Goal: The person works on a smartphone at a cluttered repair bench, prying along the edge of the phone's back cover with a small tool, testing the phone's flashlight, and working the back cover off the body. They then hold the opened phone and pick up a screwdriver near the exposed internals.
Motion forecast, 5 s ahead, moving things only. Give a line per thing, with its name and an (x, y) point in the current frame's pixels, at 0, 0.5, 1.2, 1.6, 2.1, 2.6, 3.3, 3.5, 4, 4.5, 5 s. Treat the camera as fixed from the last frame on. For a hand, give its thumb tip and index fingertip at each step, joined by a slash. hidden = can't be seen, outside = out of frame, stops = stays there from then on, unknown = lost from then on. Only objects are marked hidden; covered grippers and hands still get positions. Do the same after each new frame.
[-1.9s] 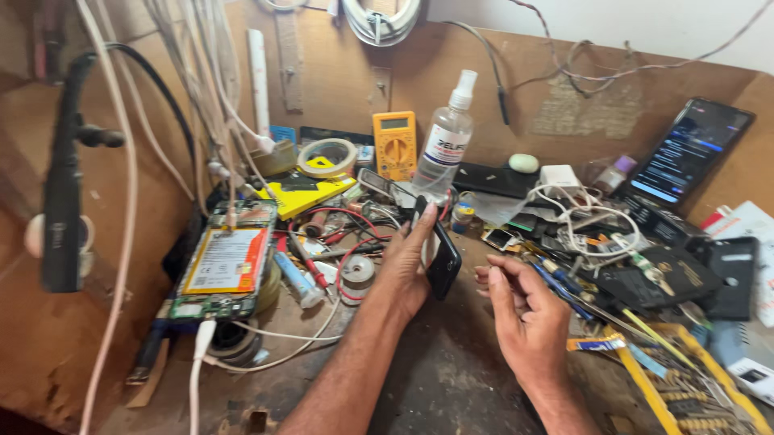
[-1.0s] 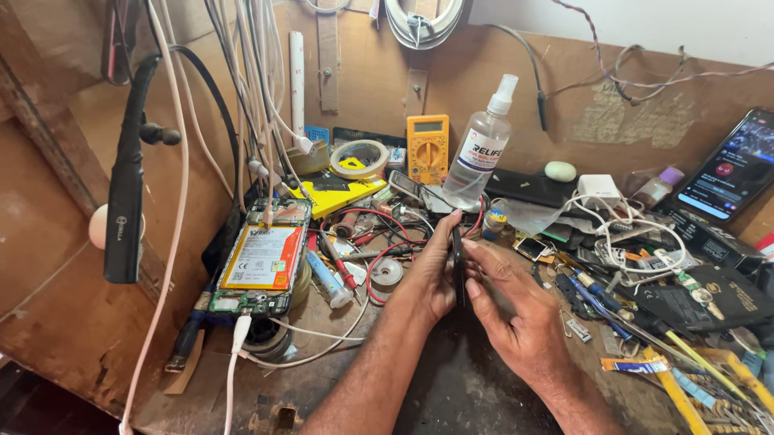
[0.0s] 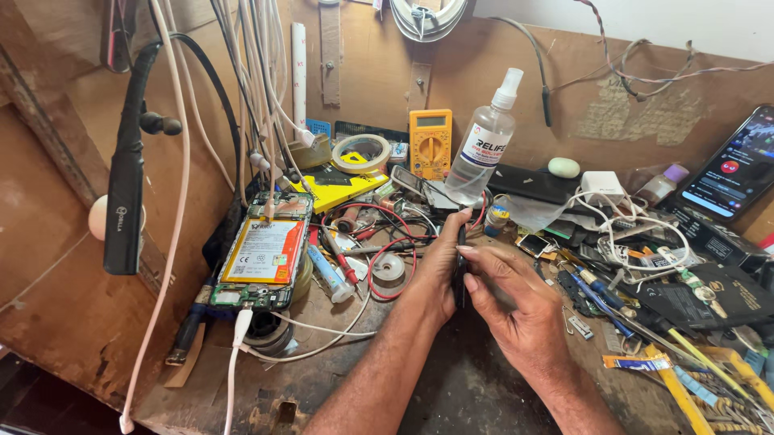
black smartphone with white sticker: (460, 266) (459, 268) (471, 270) (473, 262) (479, 263) (486, 270) (494, 281) (494, 281) (499, 288) stops
left hand: (467, 209)/(476, 234) (465, 212)/(480, 232) (474, 213)/(482, 226) (475, 217)/(484, 219) (464, 221)/(488, 227) (485, 227)/(489, 217) (497, 235)/(511, 234) (498, 235)/(513, 237) (507, 243)/(507, 235) (516, 247)/(516, 244) (511, 242)/(520, 246)
right hand: (468, 282)/(468, 249) (470, 276)/(469, 253) (484, 288)/(486, 248) (485, 288)/(481, 250) (492, 278)/(488, 249) (502, 263)/(493, 248) (514, 254)/(510, 228) (514, 253)/(510, 230) (524, 249)/(515, 230) (539, 249)/(522, 234) (544, 253)/(526, 252)

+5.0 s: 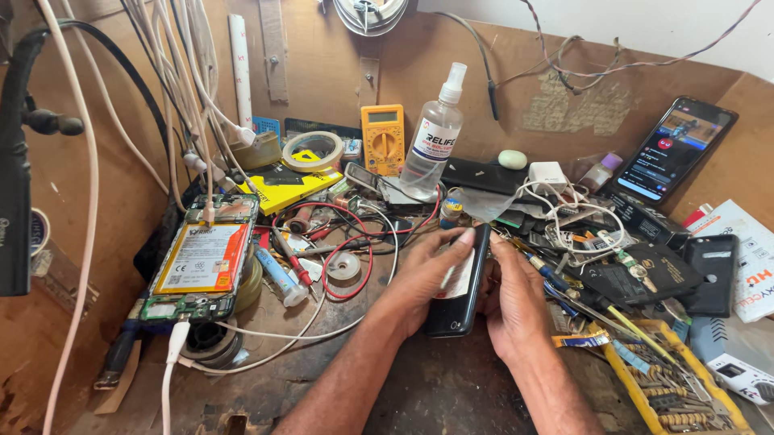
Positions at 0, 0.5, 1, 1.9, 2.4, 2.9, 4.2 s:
black smartphone with white sticker: (461, 282) (434, 263) (438, 247) (438, 247) (444, 248) (455, 242) (458, 239)
small thin metal pry tool: hidden (477, 236) (496, 240) hidden hidden hidden hidden
left hand: (468, 235)/(477, 238) (427, 216)/(443, 229) (393, 212)/(449, 206) (421, 211)/(413, 206) (431, 214)/(420, 206) (466, 258)/(446, 207) (473, 254)/(444, 205)
right hand: (499, 243)/(483, 243) (504, 246)/(478, 238) (498, 247)/(478, 253) (473, 265)/(475, 260) (466, 287)/(469, 265) (477, 278)/(483, 261) (488, 269)/(492, 251)

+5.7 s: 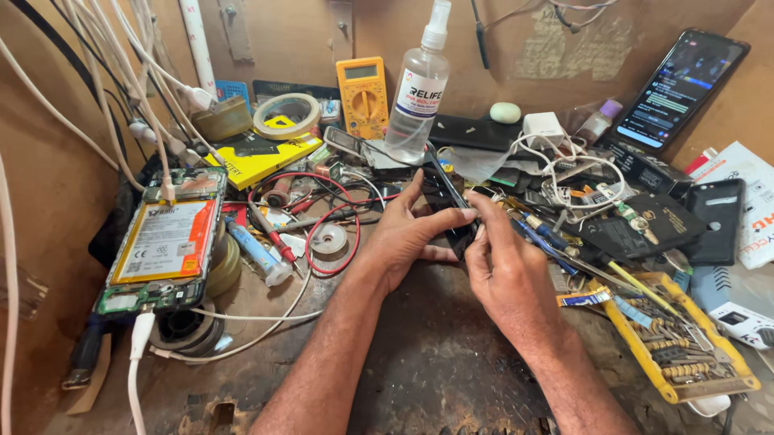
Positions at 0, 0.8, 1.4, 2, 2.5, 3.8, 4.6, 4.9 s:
left hand: (467, 215)/(444, 177) (460, 214)/(413, 171) (460, 215)/(415, 171) (442, 200)/(412, 163) (440, 195)/(426, 166) (449, 213)/(419, 179) (450, 217)/(431, 178) (450, 216)/(437, 179)
right hand: (480, 235)/(476, 196) (474, 237)/(471, 201) (473, 232)/(476, 199) (472, 237)/(465, 211) (468, 238)/(468, 206) (466, 233)/(469, 213) (465, 233)/(467, 229) (476, 231)/(475, 230)

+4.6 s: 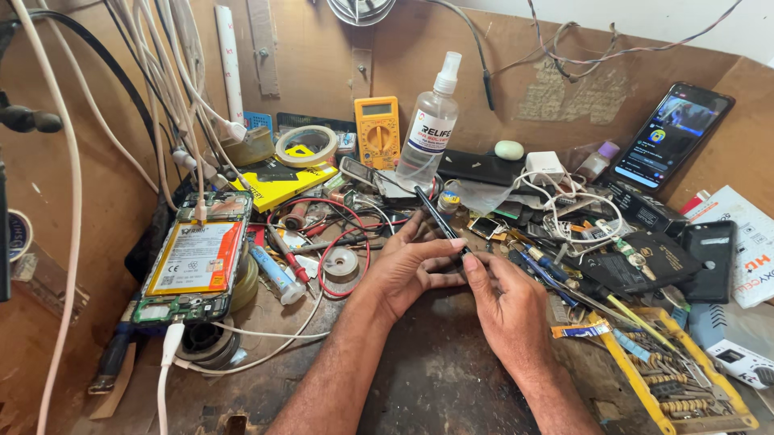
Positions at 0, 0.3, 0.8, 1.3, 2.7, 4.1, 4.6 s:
right hand: (470, 261)/(472, 258) (480, 259)/(479, 258) (474, 262)/(477, 258) (466, 263)/(471, 254) (469, 260)/(471, 248) (482, 260)/(478, 266) (488, 260)/(485, 275)

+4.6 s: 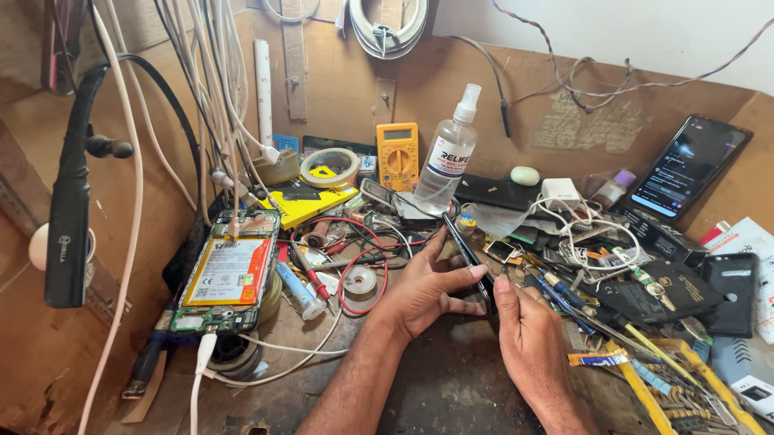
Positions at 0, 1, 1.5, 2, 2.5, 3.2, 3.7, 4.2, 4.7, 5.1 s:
black smartphone with white sticker: (469, 259) (458, 255) (461, 259) (460, 263) (453, 266) (453, 261) (464, 258) (460, 265) (458, 265) (479, 277)
left hand: (479, 272)/(464, 221) (453, 262)/(457, 231) (460, 268)/(461, 228) (448, 253)/(456, 237) (442, 261)/(441, 232) (445, 247)/(443, 222) (487, 256)/(449, 222) (472, 260)/(446, 215) (474, 256)/(444, 218) (505, 277)/(453, 227)
right hand: (503, 283)/(499, 298) (510, 275)/(488, 273) (506, 276)/(485, 272) (524, 277)/(502, 273) (492, 299)/(478, 283) (490, 295)/(476, 275) (496, 300)/(484, 274) (489, 312)/(493, 261) (484, 311)/(496, 257) (514, 320)/(545, 252)

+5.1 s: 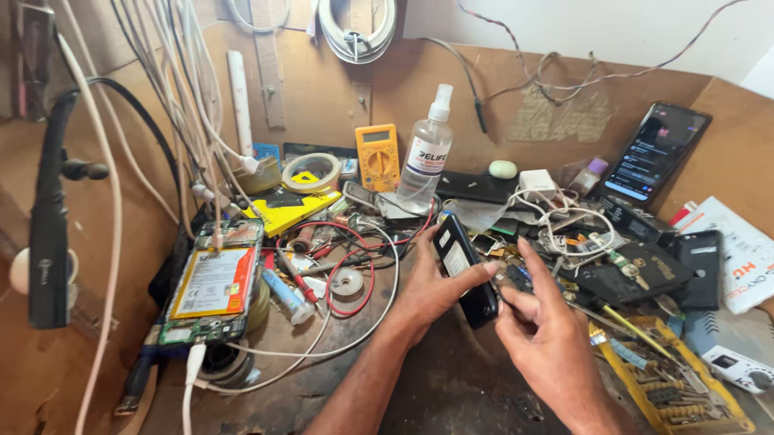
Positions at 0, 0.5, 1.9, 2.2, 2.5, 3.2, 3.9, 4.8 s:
black smartphone with white sticker: (466, 271) (466, 272) (474, 278) (474, 278) (475, 277) (465, 263) (474, 266) (481, 272)
small thin metal pry tool: hidden hidden hidden hidden hidden (563, 263) (570, 257) (465, 227)
left hand: (490, 269)/(439, 224) (479, 280)/(446, 224) (477, 278)/(471, 230) (479, 280)/(468, 232) (482, 277)/(466, 232) (477, 266)/(436, 222) (489, 272)/(445, 217) (488, 281)/(454, 224)
right hand: (501, 311)/(527, 243) (495, 318)/(522, 251) (475, 242)/(460, 219) (474, 232)/(462, 221) (473, 232)/(461, 221) (562, 277)/(562, 274) (570, 283)/(579, 279) (474, 230)/(472, 235)

